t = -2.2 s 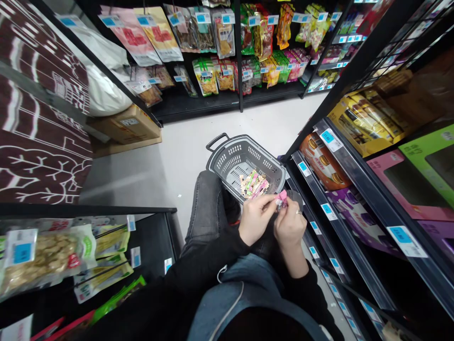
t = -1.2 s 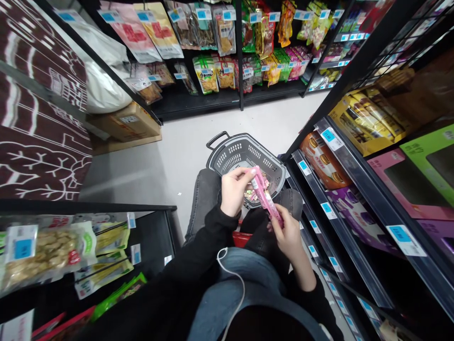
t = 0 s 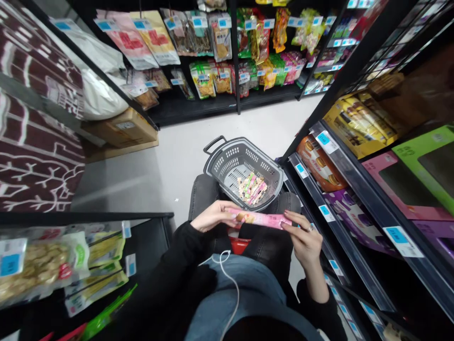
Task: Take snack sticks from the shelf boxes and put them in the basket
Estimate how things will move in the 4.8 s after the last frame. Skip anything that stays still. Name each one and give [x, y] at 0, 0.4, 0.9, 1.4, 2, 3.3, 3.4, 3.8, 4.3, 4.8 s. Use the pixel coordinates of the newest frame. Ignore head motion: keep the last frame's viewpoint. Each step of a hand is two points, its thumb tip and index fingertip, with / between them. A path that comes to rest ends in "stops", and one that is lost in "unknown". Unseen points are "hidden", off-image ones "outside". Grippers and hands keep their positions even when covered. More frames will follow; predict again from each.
pink snack stick: [258, 219] [265, 211] [263, 186] hidden hidden hidden hidden hidden hidden hidden
yellow snack stick: hidden hidden hidden hidden hidden [262, 195] [261, 198] [259, 202] [257, 197] [252, 190]
left hand: [238, 218]/[243, 212] [253, 214]/[248, 216] [256, 196]/[251, 198] [255, 207]/[255, 202] [231, 222]/[236, 212] [254, 220]/[254, 212] [257, 219]/[255, 213] [256, 210]/[256, 215] [253, 207]/[250, 206] [244, 196]/[243, 192]
right hand: [288, 230]/[281, 229] [292, 211]/[291, 204] [284, 217]/[291, 211] [308, 191]/[304, 183] [352, 105]/[353, 107] [271, 190]/[264, 194] [276, 189]/[267, 196] [275, 192]/[265, 192] [261, 196]/[263, 194] [274, 194]/[275, 194]

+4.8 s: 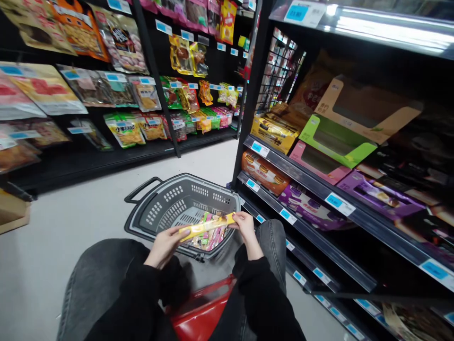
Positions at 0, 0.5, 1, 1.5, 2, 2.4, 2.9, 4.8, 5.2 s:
yellow snack stick: [208, 225] [208, 223] [211, 223] [214, 220] [214, 236] [214, 236] [214, 236] hidden hidden
yellow snack stick: hidden hidden hidden hidden hidden [271, 127] [273, 105] [220, 234] [218, 228]
left hand: [194, 231]/[192, 228] [184, 222]/[186, 223] [192, 231]/[185, 220] [189, 232]/[185, 223] [199, 257]/[201, 251] [199, 258]/[200, 252] [200, 250]/[203, 244] [207, 257]/[213, 242] [204, 244]/[207, 233]
right hand: [231, 215]/[234, 216] [228, 218]/[229, 218] [230, 221]/[233, 211] [231, 213]/[228, 211] [257, 162]/[252, 156] [280, 137]/[281, 133] [287, 101]/[288, 96] [233, 222]/[237, 213] [233, 223]/[238, 218]

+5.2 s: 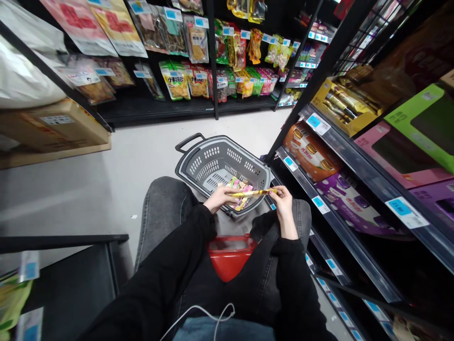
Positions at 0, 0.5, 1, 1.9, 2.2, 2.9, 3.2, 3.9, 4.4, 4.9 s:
yellow snack stick: hidden hidden hidden [343, 90] [346, 85] [380, 46] [336, 110] [253, 189] [257, 197] [260, 199]
left hand: [239, 202]/[242, 193] [232, 186]/[233, 178] [234, 190]/[234, 181] [233, 203]/[236, 201] [233, 203]/[235, 201] unknown
right hand: [269, 193]/[273, 189] [265, 197]/[264, 195] [265, 188]/[264, 182] [348, 101]/[355, 98] [353, 95]/[355, 93] [373, 73]/[368, 75] [325, 119]/[319, 116] [246, 196]/[251, 191] [268, 185]/[266, 185] [275, 185]/[274, 186]

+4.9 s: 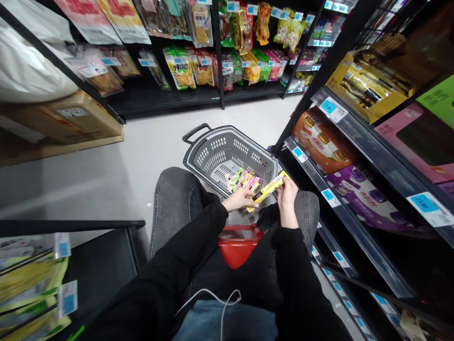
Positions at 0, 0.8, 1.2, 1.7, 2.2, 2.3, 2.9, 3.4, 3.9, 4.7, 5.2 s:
yellow snack stick: [267, 190] [265, 189] [266, 190] [262, 184] [248, 189] [248, 189] hidden hidden hidden hidden hidden
yellow snack stick: hidden hidden hidden hidden hidden hidden [362, 69] [426, 27] [248, 179] [247, 181] [258, 186]
left hand: [261, 207]/[255, 205] [259, 205]/[256, 202] [256, 196]/[257, 202] [252, 194]/[247, 190] [240, 184]/[240, 180] [241, 185]/[242, 183] [243, 192]/[246, 192] [245, 192]/[247, 192] [240, 177]/[246, 172] [233, 170]/[237, 168] [245, 190]/[248, 180]
right hand: [283, 176]/[281, 177] [282, 175]/[279, 177] [285, 175]/[281, 176] [280, 178]/[280, 177] [278, 162]/[279, 160] [296, 146]/[294, 143] [357, 92]/[368, 80] [412, 42]/[406, 41] [255, 188]/[255, 183] [257, 194]/[258, 196] [279, 179]/[280, 173]

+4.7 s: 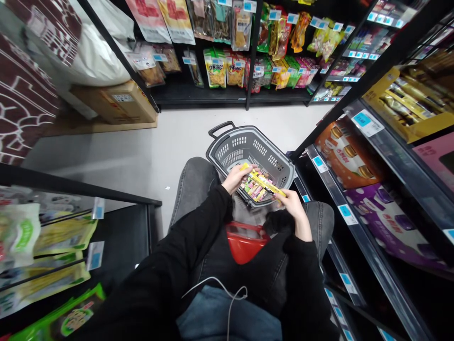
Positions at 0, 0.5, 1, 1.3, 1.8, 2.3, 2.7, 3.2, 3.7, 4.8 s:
yellow snack stick: [264, 181] [274, 187] [275, 180] [263, 187] hidden hidden hidden hidden hidden hidden
yellow snack stick: hidden hidden hidden hidden hidden [422, 78] [437, 72] [265, 178] [272, 179] [273, 179]
left hand: [254, 167]/[257, 166] [262, 188]/[265, 179] [257, 187]/[255, 187] [250, 190]/[247, 190] [250, 190]/[249, 190] [251, 191]/[250, 190] [252, 192]/[252, 191] [252, 163]/[270, 172] [261, 184]/[267, 175] [265, 180]/[266, 178]
right hand: [273, 194]/[273, 198] [297, 184]/[298, 178] [288, 172]/[290, 167] [307, 158]/[304, 155] [421, 103]/[437, 93] [453, 83]/[448, 86] outside [286, 186]/[280, 178] [291, 185]/[297, 177] [293, 184]/[298, 178]

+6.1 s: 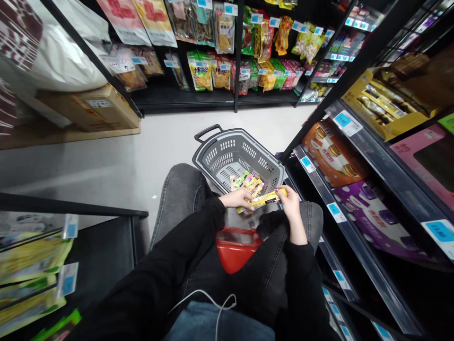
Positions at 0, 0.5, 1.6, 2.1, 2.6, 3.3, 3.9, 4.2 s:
yellow snack stick: [262, 200] [266, 200] [268, 192] [267, 191] [251, 192] [251, 192] hidden hidden
yellow snack stick: hidden hidden hidden hidden hidden hidden [365, 95] [255, 179]
left hand: [257, 211]/[257, 210] [248, 212]/[261, 206] [257, 197]/[257, 195] [255, 193]/[255, 193] [238, 204]/[239, 200] [239, 208]/[239, 204] [252, 180]/[257, 183] [238, 175]/[250, 165]
right hand: [275, 190]/[274, 189] [289, 186]/[283, 188] [281, 191]/[285, 182] [288, 183]/[285, 181] [301, 149]/[299, 146] [405, 88]/[401, 93] [388, 107]/[385, 106] [278, 188]/[270, 184]

